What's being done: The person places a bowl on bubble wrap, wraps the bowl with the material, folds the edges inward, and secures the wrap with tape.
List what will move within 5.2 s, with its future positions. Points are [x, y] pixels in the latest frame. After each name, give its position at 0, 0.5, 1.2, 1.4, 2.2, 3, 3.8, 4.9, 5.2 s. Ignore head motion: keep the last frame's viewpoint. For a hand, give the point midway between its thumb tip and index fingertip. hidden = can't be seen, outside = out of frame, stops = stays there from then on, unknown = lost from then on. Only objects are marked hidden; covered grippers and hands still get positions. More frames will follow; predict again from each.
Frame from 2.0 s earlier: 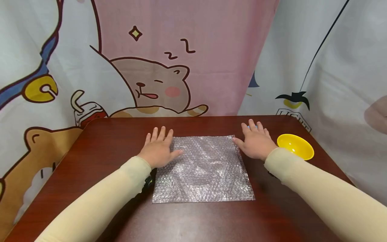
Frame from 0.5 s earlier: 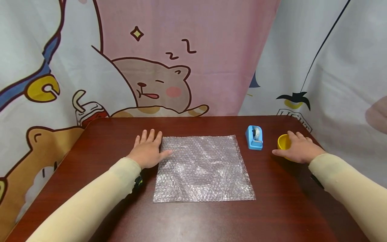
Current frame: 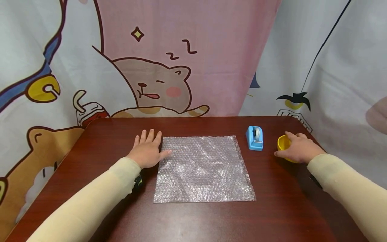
yellow plastic bowl: [292, 148] [288, 145] [244, 143] [234, 145] [209, 153] [199, 157] stops
right hand: [287, 144] [284, 141] [240, 143] [229, 145] [205, 155] [194, 159] [191, 155] stops

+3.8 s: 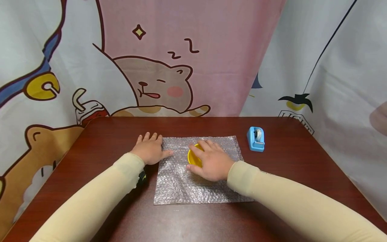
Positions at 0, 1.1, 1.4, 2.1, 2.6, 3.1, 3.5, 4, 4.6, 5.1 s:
left hand: [170, 144] [172, 145] [174, 146] [176, 145] [180, 143] [187, 143] [194, 145] [201, 150] [206, 155] [208, 158]
right hand: [192, 156] [192, 156] [192, 156] [192, 156] [199, 153] [205, 155] stops

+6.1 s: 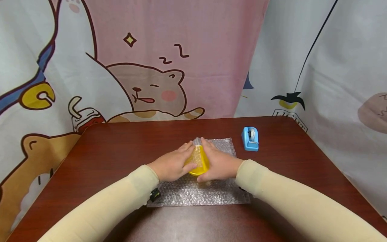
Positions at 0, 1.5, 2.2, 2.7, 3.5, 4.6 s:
right hand: [203, 158] [230, 146] [231, 150] [230, 150] [228, 149] [232, 144]

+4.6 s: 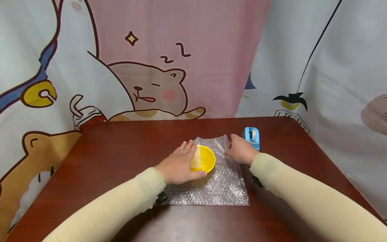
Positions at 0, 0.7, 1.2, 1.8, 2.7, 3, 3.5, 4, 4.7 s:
right hand: [233, 144] [226, 146] [217, 151] [214, 153] [209, 158] [209, 158] [207, 159] [207, 161] [207, 162]

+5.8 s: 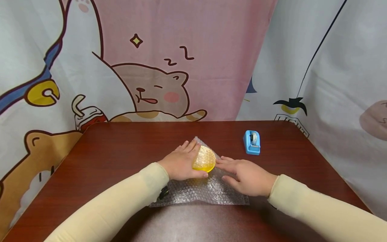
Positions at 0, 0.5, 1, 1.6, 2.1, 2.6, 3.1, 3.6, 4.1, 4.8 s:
right hand: [223, 173] [229, 188] [234, 193] [236, 194] [235, 191] [234, 188] [233, 184] [229, 179] [226, 175] [218, 166]

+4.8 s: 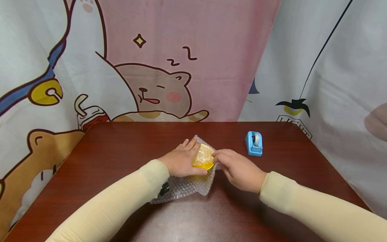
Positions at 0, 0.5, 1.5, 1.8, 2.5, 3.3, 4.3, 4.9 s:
clear bubble wrap sheet: [195, 172] [194, 172] [193, 173] [192, 174] [192, 174] hidden [186, 171] [186, 171]
left hand: [207, 156] [207, 157] [204, 155] [204, 155] [201, 154] [181, 160] [162, 178] [158, 180]
right hand: [220, 166] [212, 157] [201, 148] [201, 146] [198, 148] unknown

